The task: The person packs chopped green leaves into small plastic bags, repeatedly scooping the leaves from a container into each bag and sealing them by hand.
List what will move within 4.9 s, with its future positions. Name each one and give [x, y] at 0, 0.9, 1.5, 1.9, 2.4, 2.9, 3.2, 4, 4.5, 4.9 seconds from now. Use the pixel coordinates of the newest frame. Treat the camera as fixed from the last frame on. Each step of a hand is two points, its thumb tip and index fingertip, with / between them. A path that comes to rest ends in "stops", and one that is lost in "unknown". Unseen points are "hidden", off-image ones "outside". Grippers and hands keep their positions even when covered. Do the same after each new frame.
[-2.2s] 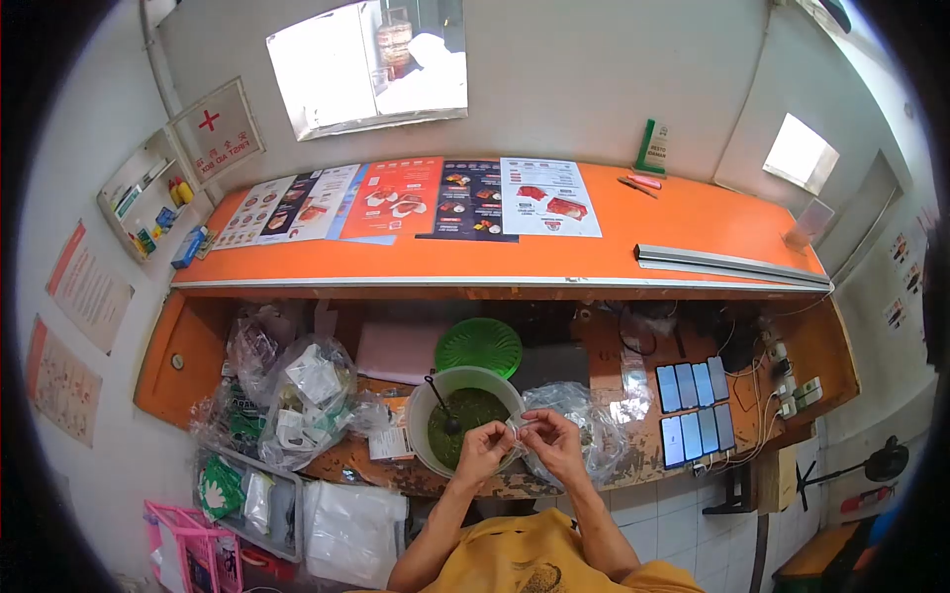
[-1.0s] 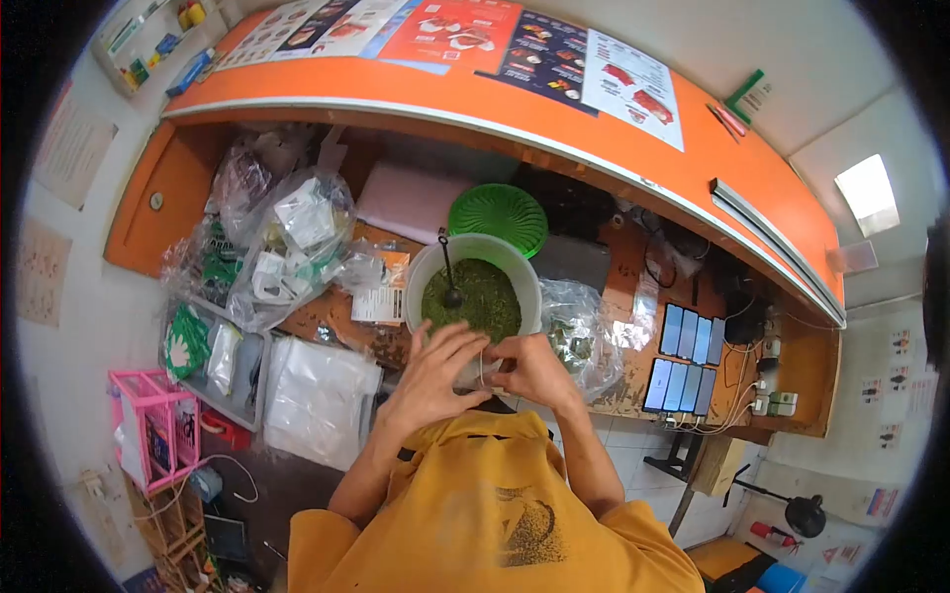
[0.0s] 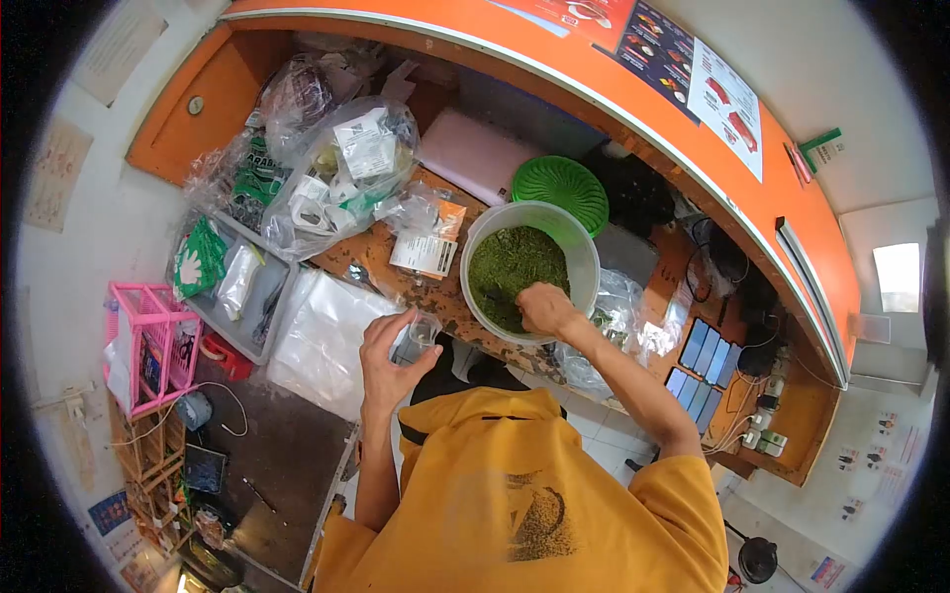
black long-handled spoon: [502, 298] [575, 269] hidden hidden hidden [521, 285] stops
small clear zip bag: [414, 338] [536, 275] [554, 276] [571, 288] [610, 323] hidden hidden hidden hidden hidden
small clear zip bag: hidden hidden hidden hidden hidden hidden [651, 338] [706, 371] [653, 350] [617, 332]
left hand: [435, 349]/[414, 311] [549, 287]/[541, 247] [559, 287]/[543, 233] [567, 271]/[566, 270] [607, 300]/[604, 299] [648, 348]/[658, 317] [600, 347]/[602, 321] [675, 357]/[676, 344] [641, 335]/[640, 335] [617, 329]/[610, 327]
right hand: [526, 313]/[528, 310] [602, 315]/[602, 293] [571, 286]/[575, 273] [596, 295]/[601, 283] [634, 327]/[646, 315] [661, 362]/[663, 360] [653, 341]/[655, 342] [704, 358]/[703, 358] [657, 351]/[671, 336] [631, 340]/[641, 315]

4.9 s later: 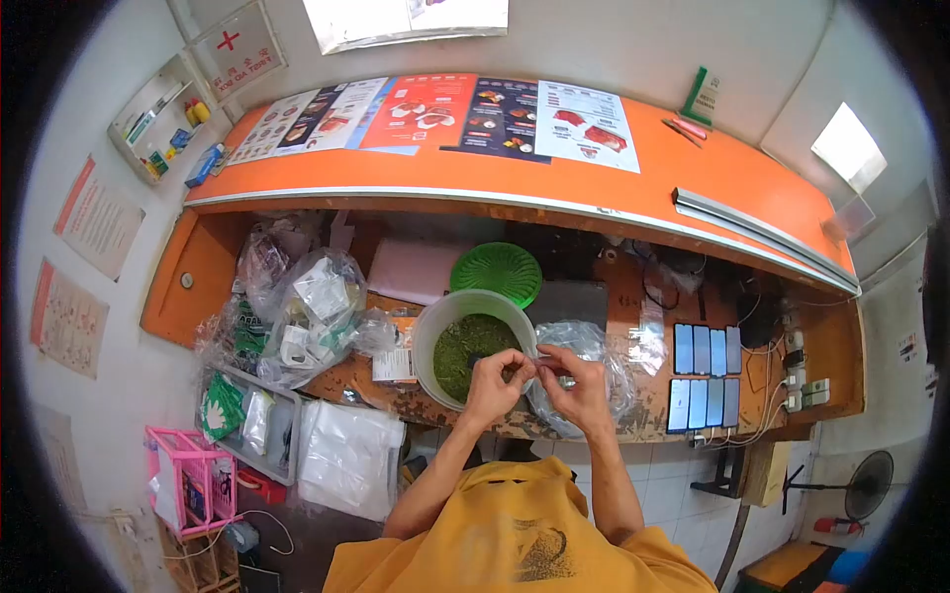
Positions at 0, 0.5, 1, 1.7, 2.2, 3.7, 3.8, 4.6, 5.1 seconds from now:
black long-handled spoon: [477, 360] hidden hidden hidden [478, 361] [499, 320] [506, 330] [496, 330] [489, 331]
small clear zip bag: [531, 369] [523, 368] [523, 366] [496, 384] [438, 421] [463, 342] [463, 338] [472, 352] [562, 377]
left hand: [535, 367]/[530, 368] [522, 367]/[519, 375] [518, 363]/[504, 344] [481, 363]/[469, 322] [451, 432]/[436, 399] [476, 348]/[455, 319] [477, 344]/[452, 315] [459, 333]/[462, 332] [560, 358]/[559, 358]
right hand: [545, 371]/[542, 346] [533, 361]/[532, 340] [539, 361]/[536, 351] [519, 392]/[514, 378] [484, 374]/[486, 367] [523, 346]/[520, 334] [523, 353]/[519, 339] [492, 342]/[488, 331] [581, 375]/[589, 361]

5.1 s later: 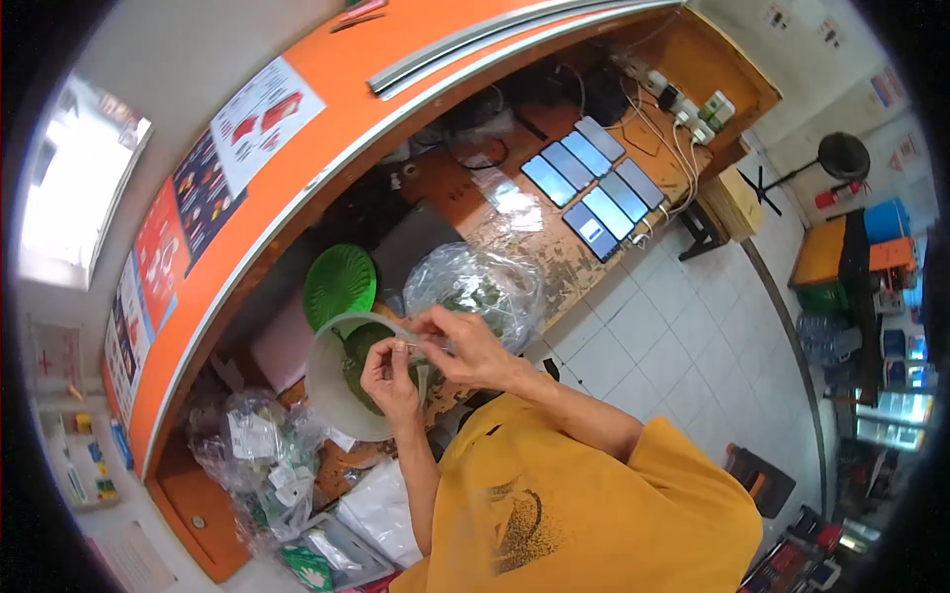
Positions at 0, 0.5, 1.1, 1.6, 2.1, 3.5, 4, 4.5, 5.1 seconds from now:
small clear zip bag: hidden hidden [502, 231] [430, 317] [409, 395] [444, 374] [452, 361] [458, 356] [430, 364]
left hand: [399, 343]/[400, 343] [478, 276]/[455, 250] [616, 258]/[618, 237] [404, 341]/[403, 331] [399, 390]/[401, 389] [446, 365]/[440, 373] [463, 352]/[456, 364] [457, 355]/[451, 368] [424, 372]/[419, 382]
right hand: [426, 345]/[420, 326] [516, 225]/[517, 214] [496, 220]/[501, 211] [443, 313]/[438, 305] [424, 381]/[413, 373] [464, 378]/[454, 355] [472, 350]/[464, 341] [459, 344]/[453, 335] [438, 361]/[433, 348]

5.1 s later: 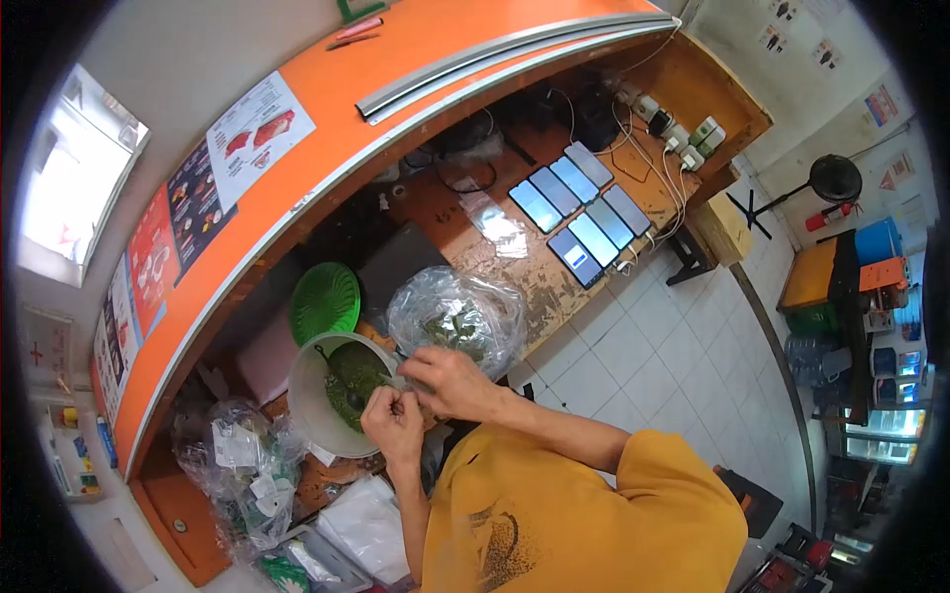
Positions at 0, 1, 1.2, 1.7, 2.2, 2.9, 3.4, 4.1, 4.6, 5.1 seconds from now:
black long-handled spoon: [338, 378] [338, 378] [338, 378] [340, 400] [365, 387] [378, 414] [348, 385] [326, 378] [308, 372] hidden
small clear zip bag: [407, 387] [361, 435] [373, 455] [358, 498] [350, 516] [329, 497] [323, 427] [317, 419] [319, 421] [346, 402]
left hand: [401, 394]/[396, 404] [358, 439]/[328, 417] [394, 475]/[341, 433] [373, 493]/[342, 483] [362, 510]/[335, 506] [344, 495]/[312, 489] [335, 422]/[307, 418] [336, 411]/[302, 408] [314, 424]/[308, 409] [339, 400]/[344, 398]
right hand: [414, 385]/[410, 372] [383, 436]/[370, 423] [399, 451]/[380, 439] [318, 393]/[319, 392] [364, 376]/[363, 375] [378, 403]/[376, 401] [361, 385]/[357, 378] [333, 410]/[320, 401] [332, 421]/[323, 415] [350, 405]/[341, 387]

